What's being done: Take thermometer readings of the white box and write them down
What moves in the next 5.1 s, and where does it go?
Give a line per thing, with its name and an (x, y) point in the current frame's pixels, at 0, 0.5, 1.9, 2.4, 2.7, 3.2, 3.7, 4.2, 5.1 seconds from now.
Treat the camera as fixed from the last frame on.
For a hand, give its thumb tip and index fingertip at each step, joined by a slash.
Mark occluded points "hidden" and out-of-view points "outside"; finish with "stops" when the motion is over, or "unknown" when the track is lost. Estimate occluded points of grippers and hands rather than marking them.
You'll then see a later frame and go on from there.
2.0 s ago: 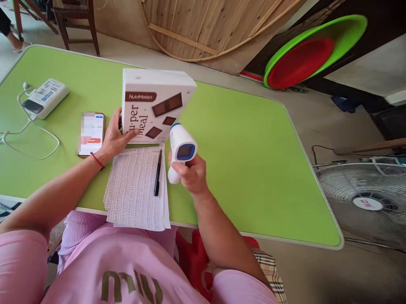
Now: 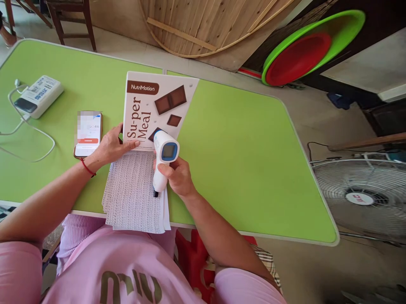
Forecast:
white Super Meal box: (157, 111) (159, 108) (159, 101) stops
white and blue infrared thermometer: (164, 158) (164, 155) (187, 152) (193, 154) stops
black pen: (156, 193) (156, 193) (156, 193) (164, 172) (170, 159) (190, 164) (199, 166) (174, 148) (175, 150)
stack of handwritten paper sheets: (136, 192) (136, 192) (136, 192) (135, 186) (135, 182) (135, 178) (135, 179) (133, 189) (132, 195)
left hand: (142, 144)/(135, 133) (141, 143)/(135, 131) (128, 137)/(125, 127) (146, 177)/(143, 159) (143, 173)/(141, 154) (142, 170)/(141, 152) (143, 174)/(143, 153) (150, 186)/(144, 161) (153, 188)/(152, 161)
right hand: (155, 165)/(157, 166) (156, 163)/(159, 163) (183, 158)/(180, 150) (164, 165)/(158, 159) (163, 167)/(167, 153) (165, 154)/(166, 152) (175, 151)/(175, 150) (153, 143)/(156, 141) (156, 145)/(159, 150)

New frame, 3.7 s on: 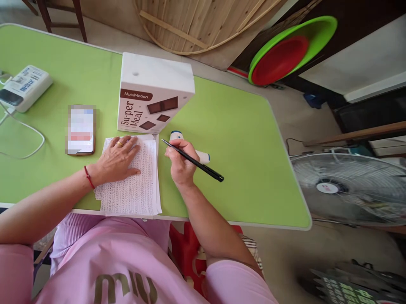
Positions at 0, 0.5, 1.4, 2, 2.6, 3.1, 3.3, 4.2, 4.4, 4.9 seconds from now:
black pen: (193, 160) (169, 143) (171, 145) (173, 147) (169, 146) stops
stack of handwritten paper sheets: (129, 176) (128, 186) (126, 191) stops
left hand: (138, 171)/(138, 149) (144, 182)/(139, 158) (148, 184)/(146, 158) (148, 185)/(145, 160) (148, 185)/(146, 159) stops
right hand: (169, 146)/(169, 146) (147, 139)/(150, 138) (150, 141)/(153, 146) (152, 143)/(154, 146) (149, 143)/(151, 147) stops

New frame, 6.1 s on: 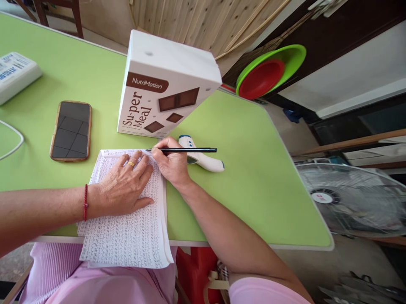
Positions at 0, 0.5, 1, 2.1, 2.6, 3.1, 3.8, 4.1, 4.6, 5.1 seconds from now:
white Super Meal box: (166, 84) (166, 84) (166, 84) (166, 84) (163, 87) (156, 94) (155, 92) (158, 92) (156, 94) (161, 100)
white and blue infrared thermometer: (199, 156) (199, 156) (199, 156) (199, 156) (199, 156) (199, 156) (215, 139) (164, 155) (163, 156) (162, 162)
black pen: (181, 149) (184, 149) (184, 149) (162, 172) (143, 187) stops
left hand: (150, 198)/(150, 166) (151, 199)/(148, 166) (151, 199)/(148, 167) (133, 155)/(143, 147) (127, 136)/(131, 101) (131, 128)/(118, 105) (130, 126)/(121, 100) (132, 127)/(124, 103) (134, 122)/(121, 104) (134, 123)/(122, 110)
right hand: (153, 148)/(155, 153) (155, 146)/(158, 151) (155, 147)/(158, 151) (163, 153)/(158, 155) (174, 143)/(175, 120) (173, 143)/(185, 109) (195, 156)/(198, 153) (152, 166)/(154, 161) (147, 166)/(152, 164) (146, 177)/(157, 173)

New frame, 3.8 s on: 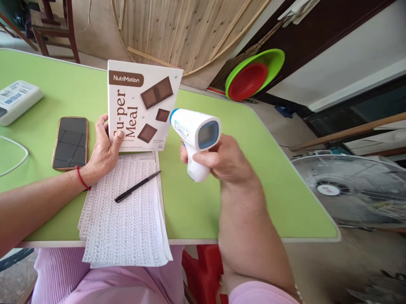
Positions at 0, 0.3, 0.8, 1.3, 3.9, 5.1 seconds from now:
white Super Meal box: (142, 106) (144, 105) (143, 107) (147, 111) (151, 106) (154, 106)
white and blue infrared thermometer: (196, 140) (153, 158) (153, 159) (153, 164) (191, 155) (191, 155)
black pen: (138, 186) (138, 186) (138, 186) (138, 186) (138, 186) (178, 156)
left hand: (123, 135)/(114, 113) (125, 135)/(117, 116) (126, 131)/(115, 117) (126, 133)/(116, 122) (128, 141)/(113, 116) (130, 159)/(128, 157)
right hand: (182, 157)/(186, 155) (144, 168)/(147, 164) (140, 168)/(146, 167) (140, 179)/(151, 175) (162, 173)/(156, 175) (150, 155)/(152, 158)

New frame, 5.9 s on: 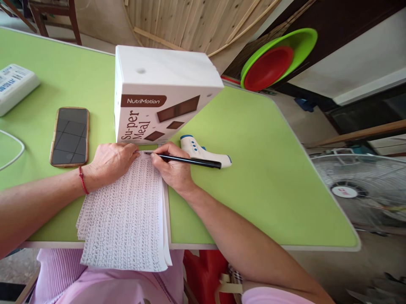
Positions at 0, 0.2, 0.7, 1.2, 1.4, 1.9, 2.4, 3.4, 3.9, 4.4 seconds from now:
white Super Meal box: (162, 95) (162, 95) (162, 95) (162, 95) (162, 95) (162, 95) (162, 95) (162, 95) (157, 96) (151, 97)
white and blue infrared thermometer: (203, 154) (203, 154) (203, 154) (203, 154) (203, 154) (203, 154) (203, 154) (203, 154) (203, 154) (193, 149)
black pen: (184, 160) (183, 160) (182, 160) (183, 159) (183, 159) (184, 159) (186, 158) (191, 169) (132, 176) (128, 177)
right hand: (152, 154)/(154, 158) (151, 155)/(153, 158) (152, 155)/(153, 159) (152, 155)/(154, 159) (153, 155)/(155, 159) (153, 155)/(155, 158) (156, 154)/(156, 157) (159, 156)/(159, 157) (159, 172)/(153, 176) (198, 164)/(199, 159)

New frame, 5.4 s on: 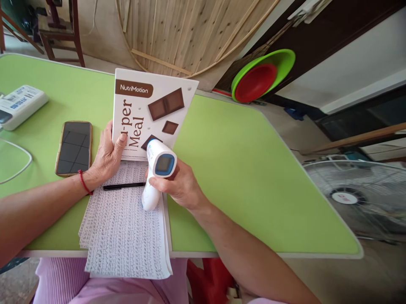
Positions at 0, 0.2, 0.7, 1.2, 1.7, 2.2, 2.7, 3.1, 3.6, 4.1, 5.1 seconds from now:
white and blue infrared thermometer: (157, 171) (157, 171) (157, 170) (158, 170) (170, 169) (189, 159) (196, 164) stops
black pen: (129, 185) (129, 185) (129, 185) (129, 185) (129, 185) (129, 185) (137, 181) (166, 179) (190, 176) (180, 173) (177, 173)
left hand: (125, 136)/(126, 122) (126, 135)/(126, 121) (125, 135)/(124, 121) (125, 138)/(123, 121) (128, 141)/(121, 117) (129, 149)/(122, 139) (135, 160)/(149, 154) (131, 164)/(141, 159) (137, 165)/(142, 160) stops
right hand: (142, 179)/(154, 171) (142, 179)/(153, 168) (142, 179)/(153, 170) (143, 178)/(153, 169) (163, 180)/(158, 165) (197, 168)/(191, 162) (146, 184)/(143, 185) (189, 176)/(188, 181) (152, 167)/(153, 166) (149, 166)/(150, 167) (150, 166)/(150, 168)

